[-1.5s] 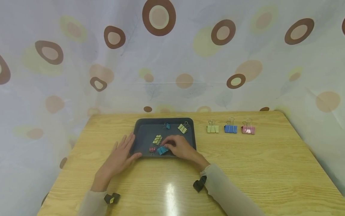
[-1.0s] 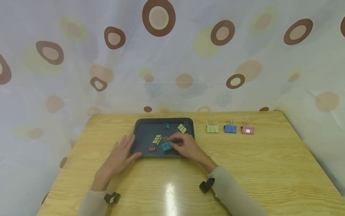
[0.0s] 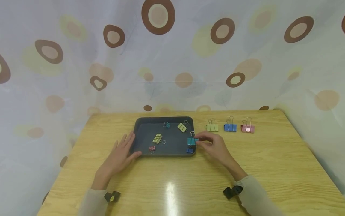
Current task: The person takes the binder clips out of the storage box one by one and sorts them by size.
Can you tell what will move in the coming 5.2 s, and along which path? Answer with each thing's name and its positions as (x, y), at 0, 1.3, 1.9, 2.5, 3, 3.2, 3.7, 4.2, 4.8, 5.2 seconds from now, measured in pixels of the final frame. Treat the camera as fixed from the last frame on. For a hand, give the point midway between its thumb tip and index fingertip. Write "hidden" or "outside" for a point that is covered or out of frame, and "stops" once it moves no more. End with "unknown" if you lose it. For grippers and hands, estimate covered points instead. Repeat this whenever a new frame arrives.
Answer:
medium teal binder clip: (192, 141) (214, 143) stops
right hand: (198, 139) (219, 139) (220, 139) (214, 133) (192, 135) (186, 135) (172, 136) (165, 136) (161, 137) (161, 137)

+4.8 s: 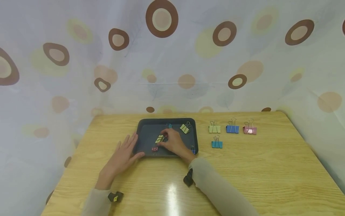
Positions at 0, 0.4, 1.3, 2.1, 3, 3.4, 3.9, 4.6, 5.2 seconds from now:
medium yellow binder clip: (160, 140) (160, 139) (169, 138) (182, 135) (196, 134) (200, 135) (209, 136) (223, 138) (232, 139)
right hand: (163, 138) (163, 138) (173, 136) (187, 133) (201, 134) (206, 134) (215, 135) (229, 136) (237, 137)

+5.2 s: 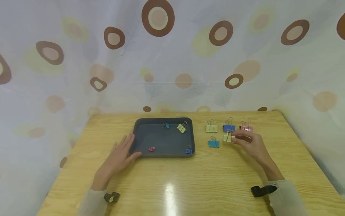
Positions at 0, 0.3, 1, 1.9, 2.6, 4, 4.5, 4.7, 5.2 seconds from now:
medium yellow binder clip: (229, 138) (231, 141) (232, 144) stops
medium yellow binder clip: (181, 128) (181, 128) (181, 128) (181, 128) (181, 128) (181, 128) (177, 126) (175, 126) (173, 125)
right hand: (234, 136) (239, 139) (237, 140) (235, 131) (205, 131) (187, 129) (185, 127) (182, 127) (178, 126)

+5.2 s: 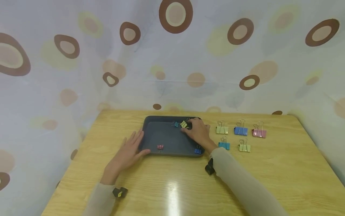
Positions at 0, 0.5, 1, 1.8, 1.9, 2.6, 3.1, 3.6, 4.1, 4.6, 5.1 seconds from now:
medium yellow binder clip: (184, 124) (185, 125) (189, 126) (198, 129) (199, 131) (209, 137) (221, 140) (234, 143) (253, 144) (260, 147) (263, 150)
right hand: (187, 125) (188, 125) (193, 126) (201, 129) (202, 130) (213, 134) (224, 138) (238, 140) (257, 141) (265, 144) (266, 146)

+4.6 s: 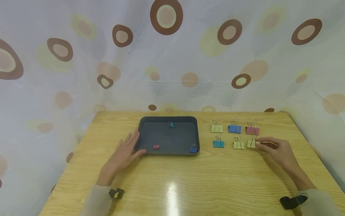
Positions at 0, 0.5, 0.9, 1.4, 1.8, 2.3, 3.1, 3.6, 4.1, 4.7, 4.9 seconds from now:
right hand: (258, 141) (259, 143) (259, 144) (262, 136) (247, 136) (232, 137) (201, 139) (182, 140) (168, 139) (160, 144) (161, 145)

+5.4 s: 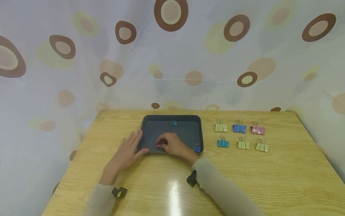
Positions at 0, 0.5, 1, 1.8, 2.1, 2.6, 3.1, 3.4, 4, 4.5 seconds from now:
small pink binder clip: (160, 146) (162, 141) (169, 137) (179, 138) (184, 140) (193, 146) (203, 150) (212, 152) (221, 157) (223, 158)
right hand: (163, 144) (165, 139) (173, 135) (183, 138) (188, 141) (197, 145) (208, 149) (216, 151) (224, 155) (227, 155)

